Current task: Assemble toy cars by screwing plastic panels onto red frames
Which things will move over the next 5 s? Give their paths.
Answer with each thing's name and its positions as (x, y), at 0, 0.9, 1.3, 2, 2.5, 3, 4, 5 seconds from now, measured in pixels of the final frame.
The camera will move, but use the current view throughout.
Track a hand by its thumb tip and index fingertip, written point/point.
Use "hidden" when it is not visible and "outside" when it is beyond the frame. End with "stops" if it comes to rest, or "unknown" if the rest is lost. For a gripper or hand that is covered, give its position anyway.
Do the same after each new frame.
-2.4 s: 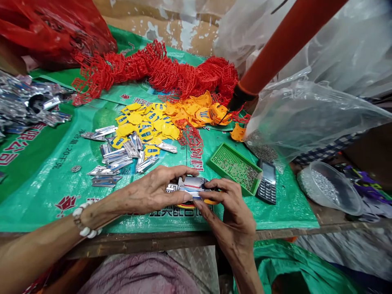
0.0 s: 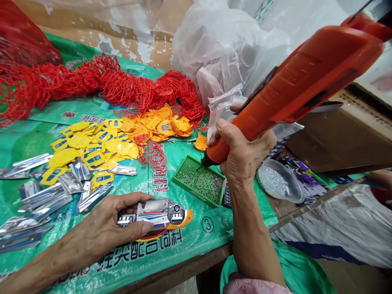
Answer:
orange electric screwdriver: (294, 88) (281, 90) (278, 77) (270, 83) (269, 85) (268, 84) (242, 168) (230, 161)
left hand: (154, 222)/(159, 204) (156, 219)/(162, 205) (155, 221)/(160, 207) (155, 220)/(162, 203) (158, 220)/(163, 202) (158, 221)/(163, 204) (155, 218)/(165, 194) (155, 220)/(167, 199)
right hand: (216, 118)/(228, 113) (212, 121)/(226, 116) (211, 111)/(223, 102) (208, 111)/(220, 107) (206, 114)/(217, 108) (206, 113)/(217, 112) unknown

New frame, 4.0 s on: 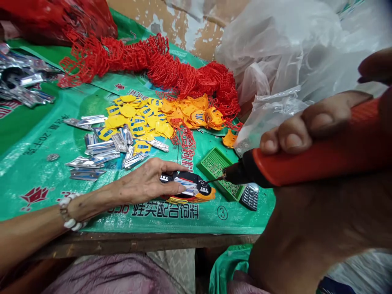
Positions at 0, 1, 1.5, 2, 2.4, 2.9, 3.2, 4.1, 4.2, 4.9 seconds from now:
orange electric screwdriver: (325, 151) (308, 144) (322, 127) (334, 114) (342, 104) (340, 105) (335, 104) (300, 146) (291, 157) (290, 153)
left hand: (188, 188)/(193, 174) (189, 190)/(195, 178) (188, 192)/(195, 181) (186, 192)/(191, 177) (186, 189)/(188, 177) (188, 189)/(188, 177) (187, 189)/(187, 177) (181, 188)/(193, 176) (182, 187)/(194, 175) (185, 177)/(191, 184)

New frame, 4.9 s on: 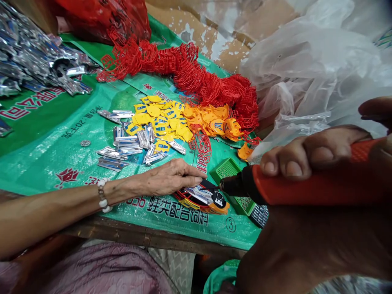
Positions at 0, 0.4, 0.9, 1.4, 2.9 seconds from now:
orange electric screwdriver: (322, 178) (316, 173) (312, 169) hidden (368, 59)
left hand: (204, 183)/(205, 190) (204, 183)/(204, 194) (205, 183)/(202, 196) (205, 183)/(207, 186) (197, 208)/(209, 182)

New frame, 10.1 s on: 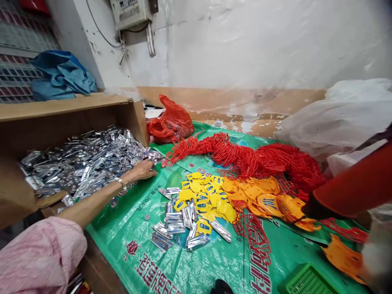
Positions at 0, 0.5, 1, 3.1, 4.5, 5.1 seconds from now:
black toy car chassis: (222, 288) (222, 288) hidden outside outside outside
silver side panel: (153, 162) (150, 177) (189, 224) (154, 190) stops
left hand: (158, 168)/(157, 163) (156, 169)/(155, 166) (189, 210)/(184, 214) (240, 217)/(254, 219) unknown

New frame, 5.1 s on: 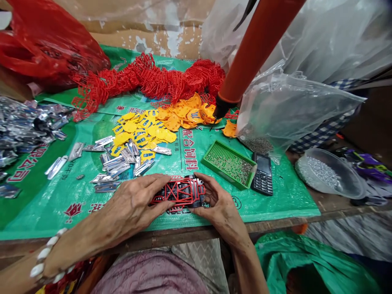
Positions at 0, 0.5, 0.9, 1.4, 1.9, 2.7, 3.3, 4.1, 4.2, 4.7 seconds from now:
black toy car chassis: (179, 194) (180, 194) (181, 194) (190, 199) (190, 200) (187, 197) (181, 200) (184, 197) stops
red plastic car frame: (179, 191) (179, 191) (180, 191) (188, 197) (190, 197) (186, 195) (176, 199) stops
left hand: (172, 198)/(178, 182) (169, 200)/(174, 186) (168, 202)/(173, 183) (186, 220)/(193, 176) (187, 213)/(190, 181) (181, 212)/(187, 179) (176, 207)/(187, 173) (178, 205)/(185, 194) (178, 204)/(186, 194) (178, 204)/(190, 188)
right hand: (189, 209)/(191, 176) (189, 208)/(190, 174) (190, 205)/(191, 175) (191, 194)/(193, 179) (174, 144)/(170, 139) (169, 135)/(167, 134) (186, 188)/(182, 179) (188, 211)/(190, 180) stops

